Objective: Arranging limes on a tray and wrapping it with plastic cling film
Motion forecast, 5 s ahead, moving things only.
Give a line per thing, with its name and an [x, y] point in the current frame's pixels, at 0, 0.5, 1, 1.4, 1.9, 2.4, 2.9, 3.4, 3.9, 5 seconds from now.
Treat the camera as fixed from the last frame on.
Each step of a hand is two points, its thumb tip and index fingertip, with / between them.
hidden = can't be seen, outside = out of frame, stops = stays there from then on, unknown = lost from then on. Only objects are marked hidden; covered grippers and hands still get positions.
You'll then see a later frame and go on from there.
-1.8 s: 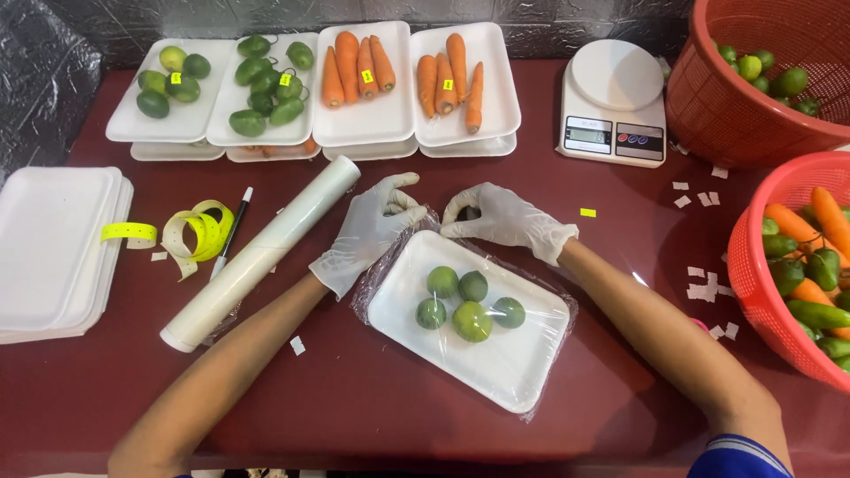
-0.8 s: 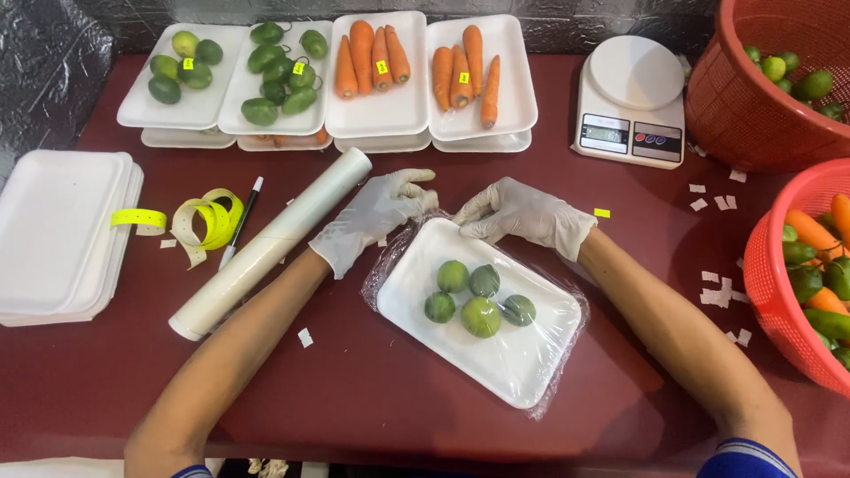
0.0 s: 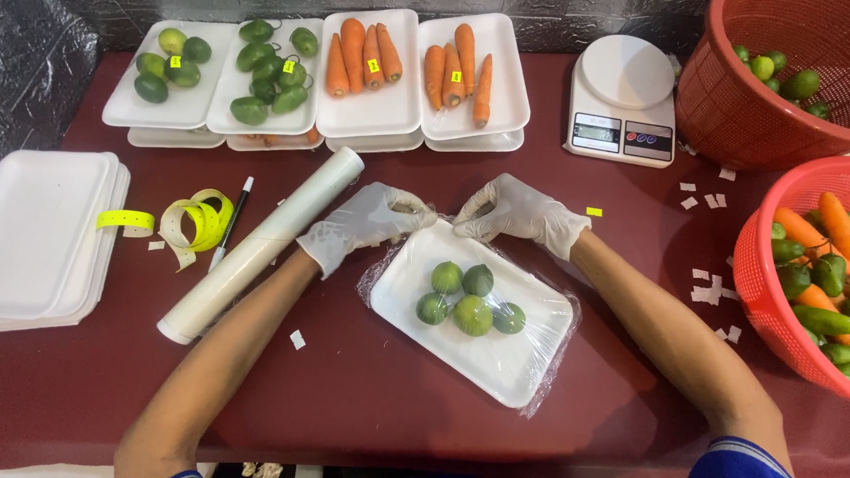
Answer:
white foam tray of limes covered in cling film: [471, 312] [470, 309] [469, 305] [460, 324] [459, 322] [458, 317] [445, 326] [446, 318] [432, 322] [434, 323]
left hand: [429, 227]/[427, 220] [422, 237]/[424, 227] [414, 242]/[414, 231] [452, 252]/[452, 232] [443, 247]/[456, 211] [442, 244]/[453, 217] [452, 264]/[469, 213] [443, 261]/[459, 221] [461, 262]/[471, 221] [446, 261]/[457, 225]
right hand: [455, 239]/[455, 224] [458, 239]/[456, 226] [471, 246]/[461, 218] [447, 260]/[442, 224] [469, 267]/[457, 245] [466, 265]/[467, 253] [477, 271]/[469, 257] [471, 263]/[468, 253] [464, 262]/[467, 246] [499, 266]/[487, 246]

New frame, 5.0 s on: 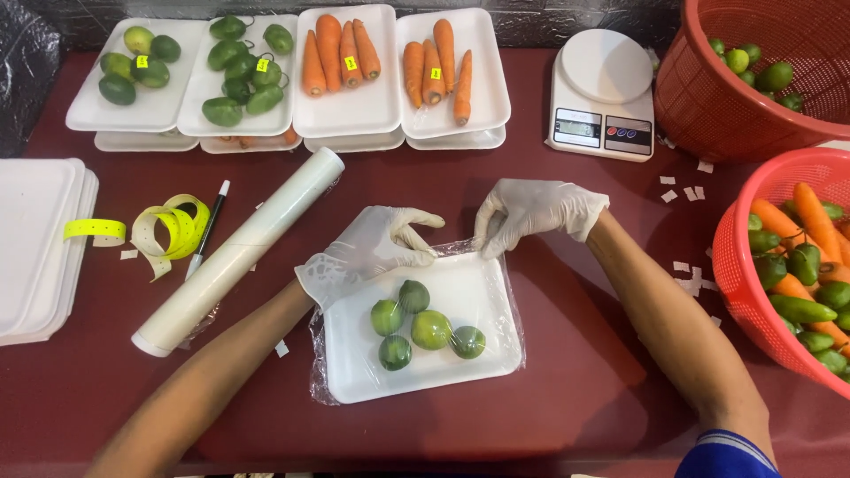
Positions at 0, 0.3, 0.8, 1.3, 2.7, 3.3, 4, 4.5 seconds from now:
white foam tray of limes covered in cling film: [421, 325] [423, 322] [421, 323] [415, 320] [402, 313] [398, 307] [391, 304] [398, 298]
left hand: [431, 263]/[442, 225] [426, 257]/[434, 222] [447, 254]/[447, 245] [440, 249]/[442, 243] [442, 227]/[442, 217] [422, 225]/[422, 214] [416, 217]/[411, 216] [412, 207]/[407, 209]
right hand: [484, 266]/[472, 245] [483, 253]/[471, 239] [458, 255]/[460, 244] [450, 243]/[450, 239] [443, 229]/[445, 216] [446, 237]/[448, 228] [450, 251]/[451, 236] [452, 230]/[453, 219]

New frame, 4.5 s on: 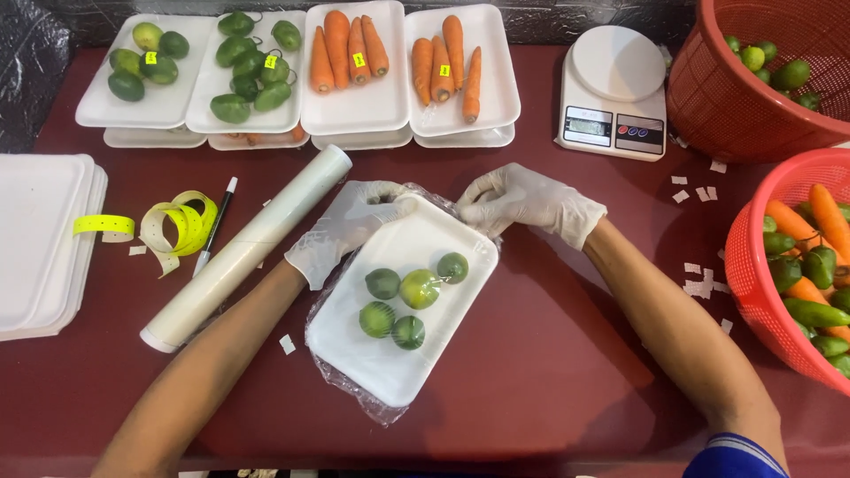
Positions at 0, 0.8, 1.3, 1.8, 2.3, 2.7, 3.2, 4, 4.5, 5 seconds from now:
white foam tray of limes covered in cling film: [402, 297] [409, 279] [410, 278] [416, 264] [406, 270] [399, 298] [413, 293] [418, 288] stops
left hand: [417, 206]/[413, 208] [406, 191]/[404, 197] [403, 187]/[401, 196] [396, 180]/[391, 185] [350, 196]/[336, 196] [321, 290]/[284, 285] [478, 250]/[492, 246] [487, 231]/[495, 221] [496, 224]/[499, 227] [492, 229]/[489, 235]
right hand: [458, 229]/[459, 218] [477, 211]/[474, 200] [482, 208]/[473, 187] [482, 200]/[478, 173] [476, 262]/[503, 281] [490, 292]/[493, 297] [507, 260]/[504, 263] [494, 247]/[497, 237] [496, 239]/[502, 236] [498, 260]/[502, 251]

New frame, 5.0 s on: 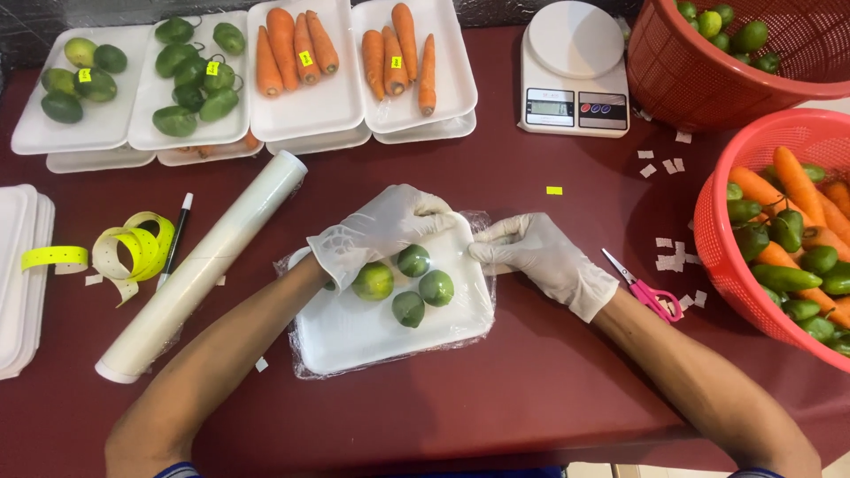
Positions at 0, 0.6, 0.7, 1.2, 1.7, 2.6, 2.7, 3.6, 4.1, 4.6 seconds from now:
white foam tray of limes covered in cling film: [390, 293] [397, 302] [398, 303] [393, 300] [392, 300] [391, 298] [390, 297] [397, 296] [398, 296] [409, 313]
left hand: [456, 226]/[455, 231] [454, 228]/[453, 230] [469, 231]/[471, 226] [454, 220]/[462, 215] [454, 208]/[456, 210] [431, 196]/[436, 196] [431, 195]/[435, 194] [419, 190]/[420, 190] [420, 189]/[421, 190] [437, 207]/[439, 206]
right hand: [464, 257]/[469, 246] [465, 249]/[470, 237] [468, 251]/[472, 238] [467, 270]/[471, 257] [468, 262]/[470, 254] [484, 256]/[480, 249] [485, 251]/[476, 245] [487, 246]/[484, 234] [494, 228]/[482, 224] [484, 246]/[482, 242]

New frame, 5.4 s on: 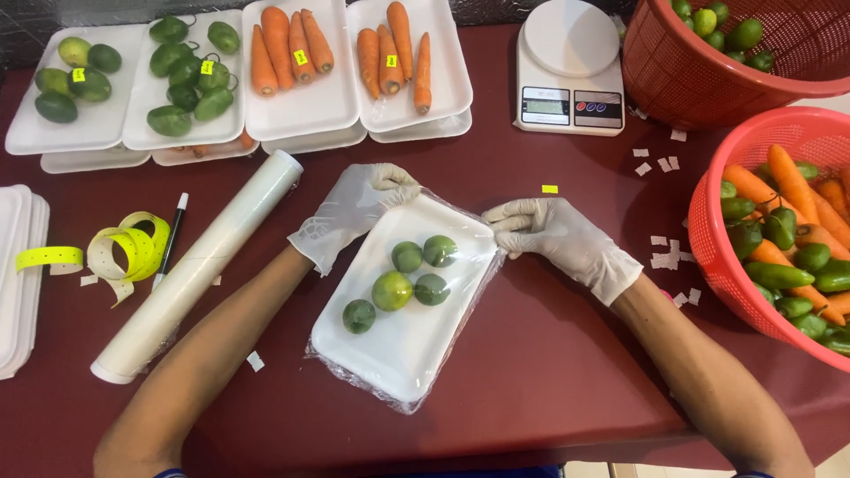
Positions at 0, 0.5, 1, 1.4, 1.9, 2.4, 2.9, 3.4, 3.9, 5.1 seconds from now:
white foam tray of limes covered in cling film: [404, 296] [401, 281] [407, 274] [409, 264] [417, 258] [426, 242] [427, 242] [430, 241] [426, 239] [442, 245]
left hand: [421, 188]/[418, 185] [406, 174]/[402, 174] [404, 167]/[399, 169] [395, 159]/[389, 162] [390, 156]/[385, 160] [379, 151]/[374, 157] [380, 151]/[374, 156] [381, 151]/[375, 156] [376, 150]/[371, 155] [389, 166]/[381, 154]
right hand: [490, 244]/[485, 218] [481, 244]/[484, 232] [481, 231]/[489, 213] [469, 251]/[474, 238] [478, 228]/[480, 218] [475, 245]/[481, 235] [479, 246]/[483, 230] [482, 240]/[482, 228] [483, 226]/[480, 231] [492, 222]/[496, 197]

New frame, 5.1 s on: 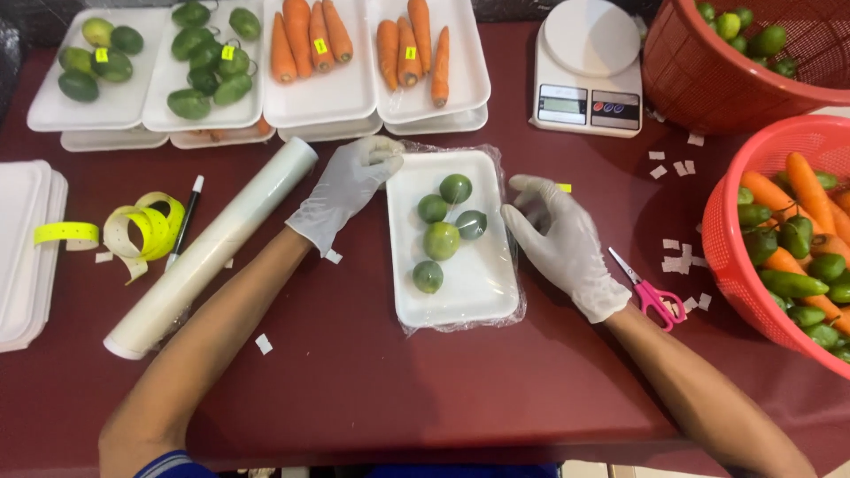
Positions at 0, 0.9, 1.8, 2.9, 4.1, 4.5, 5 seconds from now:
white foam tray of limes covered in cling film: [452, 239] [445, 244] [450, 239] [462, 253] [421, 233] stops
left hand: [403, 158]/[396, 145] [412, 376]/[405, 324] [383, 244]/[370, 220] [478, 198]/[502, 182] [409, 296]/[441, 288] [410, 280]/[434, 268] [413, 284]/[424, 265]
right hand: [504, 218]/[509, 192] [454, 330]/[453, 320] [508, 214]/[517, 173] [514, 195]/[528, 236] [506, 239]/[503, 248] [498, 264]/[502, 236] [492, 264]/[493, 238]

